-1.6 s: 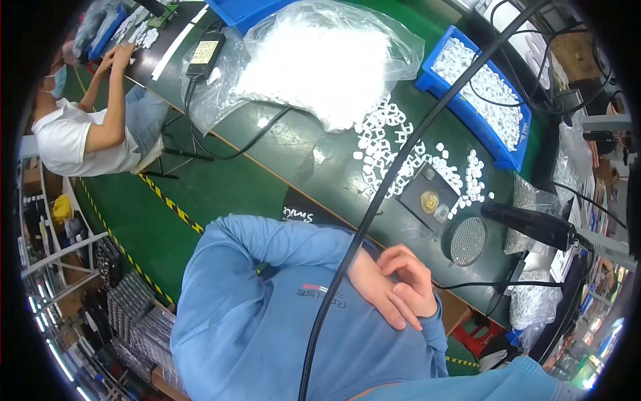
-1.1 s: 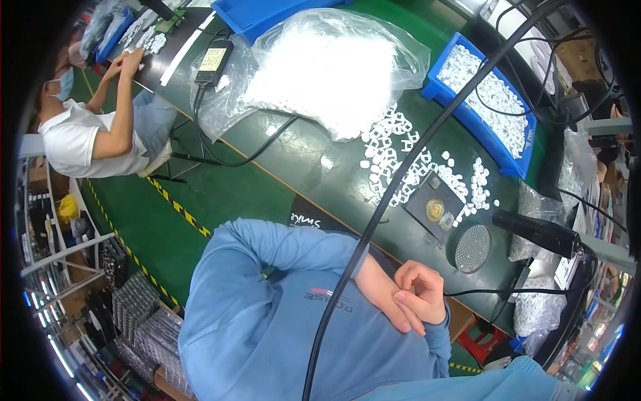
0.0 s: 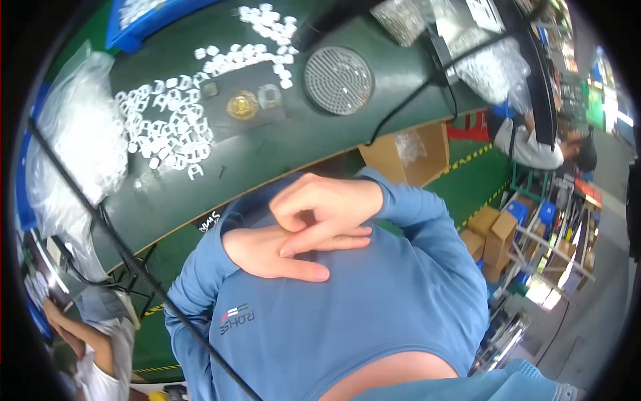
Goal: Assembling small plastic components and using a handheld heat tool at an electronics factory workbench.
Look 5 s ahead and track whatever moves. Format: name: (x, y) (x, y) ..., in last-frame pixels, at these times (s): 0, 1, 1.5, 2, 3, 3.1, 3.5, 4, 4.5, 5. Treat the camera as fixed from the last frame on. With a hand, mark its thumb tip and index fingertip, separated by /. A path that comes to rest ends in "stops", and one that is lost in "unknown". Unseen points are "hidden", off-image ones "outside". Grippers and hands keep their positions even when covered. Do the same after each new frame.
small white plastic cap: (286, 83) (286, 83) (294, 82) (267, 96) stops
small white plastic clip: hidden hidden hidden hidden hidden hidden (194, 48) (186, 60) (210, 61) (241, 63)
left hand: (325, 282)/(363, 245) (199, 74)/(201, 66) (209, 75)/(209, 66) (202, 73)/(203, 65) (96, 76)/(98, 63) (99, 72)/(100, 61) (196, 52)/(189, 44) (178, 61)/(177, 55) (219, 62)/(200, 65) (229, 61)/(227, 65)
right hand: (288, 253)/(299, 225) (306, 83)/(303, 73) (296, 83)/(292, 73) (273, 87)/(269, 77) (276, 91)/(277, 84) (274, 90)/(276, 84) (268, 95)/(273, 88) (348, 37)/(349, 27) (245, 83)/(244, 69) (238, 89)/(237, 51)

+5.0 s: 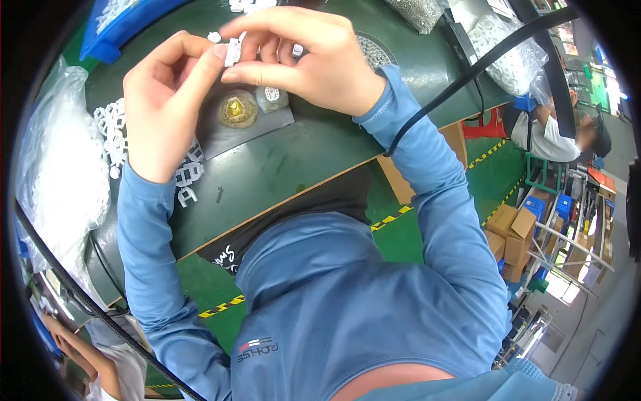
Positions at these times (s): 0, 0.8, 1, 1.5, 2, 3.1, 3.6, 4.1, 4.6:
black electric screwdriver: hidden hidden hidden (296, 22) hidden (316, 51) (305, 55) (315, 57) (371, 24)
small white plastic clip: (232, 51) (271, 88) stops
left hand: (219, 51)/(218, 58) (179, 49)/(186, 40) (223, 75)/(223, 53) (261, 102)/(259, 78) (263, 103)/(261, 78) (268, 104)/(264, 76) (263, 103)/(255, 76) (267, 101)/(263, 73) (272, 101)/(268, 75)
right hand: (230, 84)/(226, 35) (287, 95)/(265, 70) (331, 80)/(318, 41) unknown

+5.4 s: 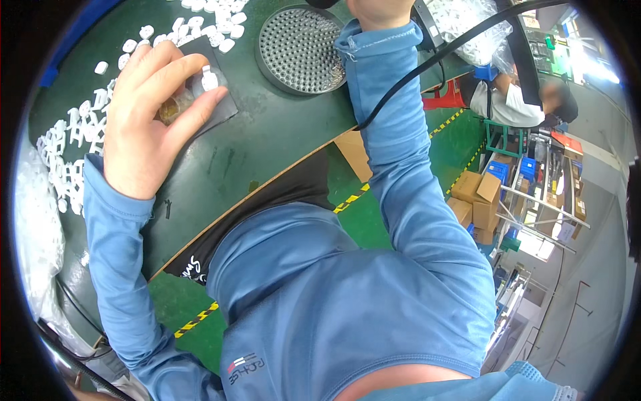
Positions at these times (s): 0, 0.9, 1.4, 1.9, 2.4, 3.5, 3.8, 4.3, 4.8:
black electric screwdriver: (322, 3) (167, 78) (233, 20) (286, 7) (217, 33) (125, 138) (149, 107) (203, 63) (119, 137)
left hand: (201, 95)/(198, 62) (211, 92)/(194, 63) (212, 94)/(192, 69) (202, 82)/(197, 36) (201, 78)/(193, 65) (215, 93)/(212, 65) (216, 90)/(184, 81) (219, 93)/(194, 69) (217, 89)/(196, 68)

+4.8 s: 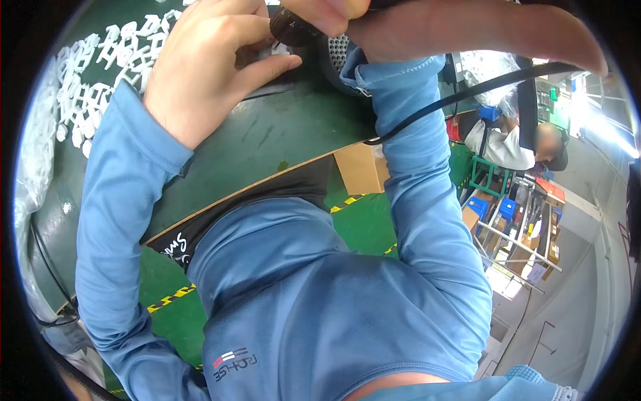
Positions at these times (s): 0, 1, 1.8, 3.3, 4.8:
black electric screwdriver: (311, 25) (307, 34) outside outside outside

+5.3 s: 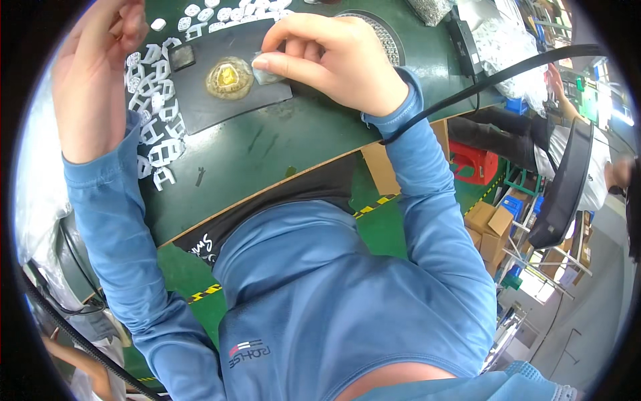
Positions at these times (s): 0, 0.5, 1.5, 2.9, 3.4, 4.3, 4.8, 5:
black electric screwdriver: outside outside outside hidden outside (390, 32) (370, 27) (395, 24)
small white plastic cap: (273, 61) (270, 68) (258, 65) (272, 63) stops
left hand: (117, 1)/outside (192, 7)/outside (160, 34)/(144, 46) (230, 31)/(231, 10) (310, 74)/(296, 44) (260, 77)/(257, 52) (257, 68)/(255, 45) (264, 69)/(262, 47)
right hand: (262, 72)/(270, 54) (271, 61)/(277, 51) (249, 63)/(263, 52) (284, 73)/(278, 30) unknown

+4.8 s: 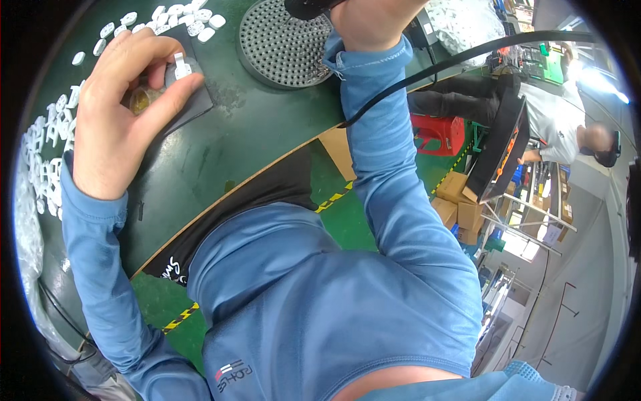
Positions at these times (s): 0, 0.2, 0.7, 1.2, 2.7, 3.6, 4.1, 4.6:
black electric screwdriver: (312, 6) outside outside (234, 27) outside outside outside outside
left hand: (183, 78)/(176, 52) (190, 78)/(183, 52) (201, 64)/(190, 42) (199, 81)/(183, 58) (191, 87)/(177, 62) (191, 85)/(180, 59) (191, 82)/(182, 55) (193, 79)/(183, 56)

